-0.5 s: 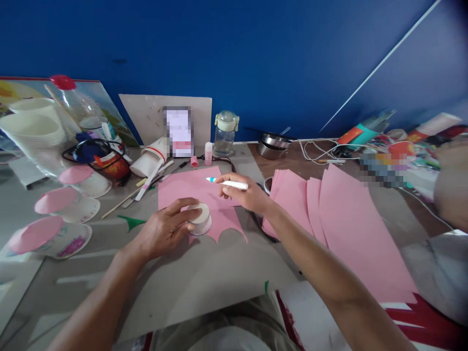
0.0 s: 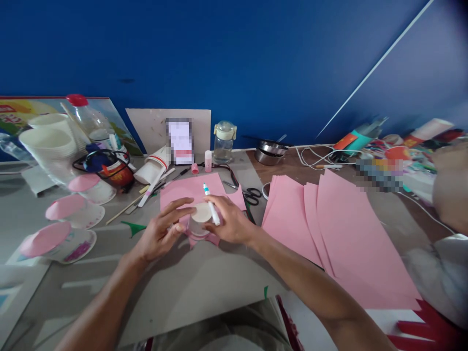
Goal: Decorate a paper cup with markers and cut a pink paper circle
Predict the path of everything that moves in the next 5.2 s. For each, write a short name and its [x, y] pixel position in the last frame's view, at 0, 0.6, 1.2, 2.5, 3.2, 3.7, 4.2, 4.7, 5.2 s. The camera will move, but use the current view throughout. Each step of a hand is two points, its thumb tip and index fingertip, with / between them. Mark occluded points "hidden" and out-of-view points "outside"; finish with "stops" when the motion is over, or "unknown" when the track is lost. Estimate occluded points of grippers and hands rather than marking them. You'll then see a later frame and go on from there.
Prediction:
white marker with teal band: [211, 205] [245, 181] [252, 179] [211, 208] [208, 211] [209, 213] [212, 214] [214, 201] [209, 202]
white paper cup: [200, 218] [231, 190] stops
small white marker cap: [178, 227] [161, 220] [158, 211] [174, 208] [181, 218] [186, 223] [189, 224] [203, 182] [206, 184]
left hand: [184, 224]/[196, 211] [178, 209]/[181, 206] [168, 207]/[168, 199] [175, 207]/[178, 200] [185, 216]/[185, 211] [190, 223]/[194, 212] [191, 223]/[197, 205] [174, 209]/[176, 205] [167, 209]/[169, 204]
right hand: [202, 225]/[202, 197] [235, 193]/[238, 174] [240, 191]/[245, 173] [212, 207]/[200, 207] [208, 205]/[199, 215] [207, 207]/[201, 216] [207, 210]/[202, 219] [209, 207]/[202, 199] [209, 211]/[202, 197]

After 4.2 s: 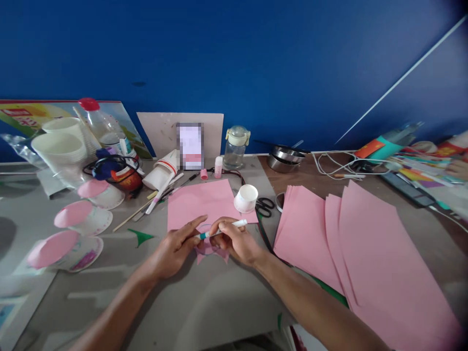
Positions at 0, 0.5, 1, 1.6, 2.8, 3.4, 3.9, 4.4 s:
white marker with teal band: [223, 229] [226, 214] [218, 212] [220, 214] [222, 211] [223, 211] [212, 220] [218, 219]
pink paper sheet with scalloped edge: [203, 209] [203, 209] [203, 209] [202, 213] [206, 207] [138, 178] [104, 168] [126, 186]
small white marker cap: [197, 237] [213, 192] [215, 192] [218, 193] [218, 191] [220, 188] [203, 200] [203, 200]
left hand: [200, 237]/[206, 216] [182, 220]/[184, 214] [175, 218]/[177, 211] [164, 211]/[166, 207] [199, 230]/[199, 216] [124, 202]/[121, 188] [118, 198]/[118, 189] [129, 209]/[131, 194]
right hand: [218, 224]/[211, 235] [220, 221]/[212, 211] [218, 222]/[211, 206] [219, 224]/[212, 207] [219, 224]/[212, 205] [217, 224]/[214, 204] [203, 240]/[206, 212] [278, 186]/[271, 177]

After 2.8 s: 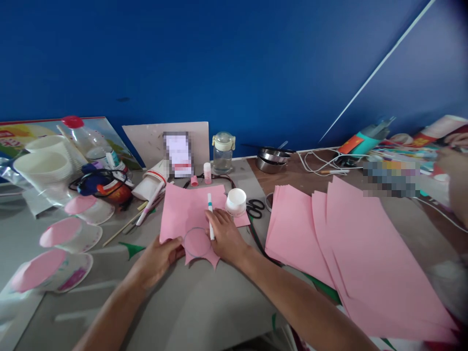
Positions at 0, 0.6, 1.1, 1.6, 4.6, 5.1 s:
white marker with teal band: [211, 217] [211, 217] [201, 227] stops
pink paper sheet with scalloped edge: [193, 214] [121, 193] [84, 186] [109, 201] hidden [170, 197]
black-handled scissors: [252, 207] [252, 207] [252, 207] [252, 207] [190, 243] [211, 224]
small white marker cap: [209, 197] [210, 194] [194, 208] [194, 207] hidden hidden
left hand: [190, 238]/[190, 223] [113, 216]/[108, 203] [106, 213]/[106, 203] [119, 223]/[120, 208] unknown
right hand: [211, 230]/[203, 212] [209, 230]/[204, 211] [195, 248]/[198, 219] [263, 188]/[257, 180] [177, 257]/[184, 242] [206, 226]/[204, 219]

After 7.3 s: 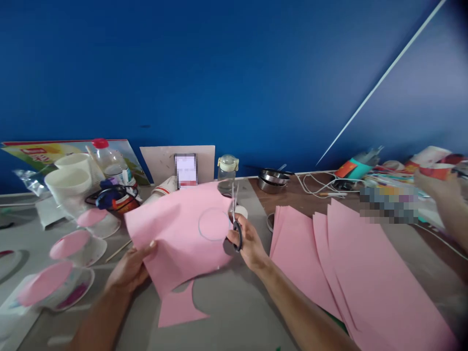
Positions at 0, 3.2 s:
black-handled scissors: [235, 220] [225, 234]
right hand: [224, 233]/[224, 219] [218, 233]/[213, 230]

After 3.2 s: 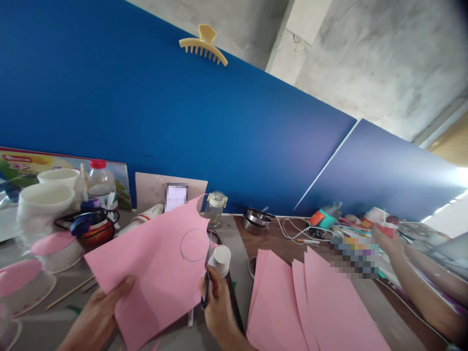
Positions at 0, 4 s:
right hand: [200, 275]/[195, 271] [200, 285]/[195, 286]

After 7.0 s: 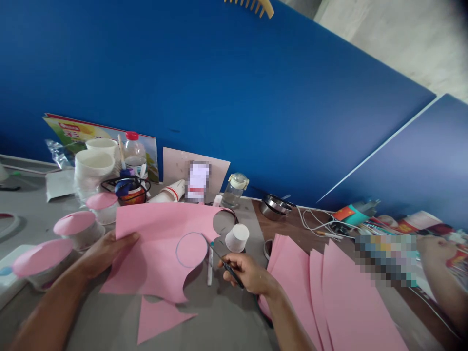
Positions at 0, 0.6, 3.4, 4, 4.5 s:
pink paper sheet with scalloped edge: [162, 249] [157, 240] hidden [165, 218] [170, 217]
black-handled scissors: [225, 264] [243, 244] [211, 269] [212, 268] [208, 265]
right hand: [222, 274]/[219, 271] [252, 259]/[231, 248] [211, 272]/[201, 276] [214, 271]/[200, 276] [213, 267]/[196, 270]

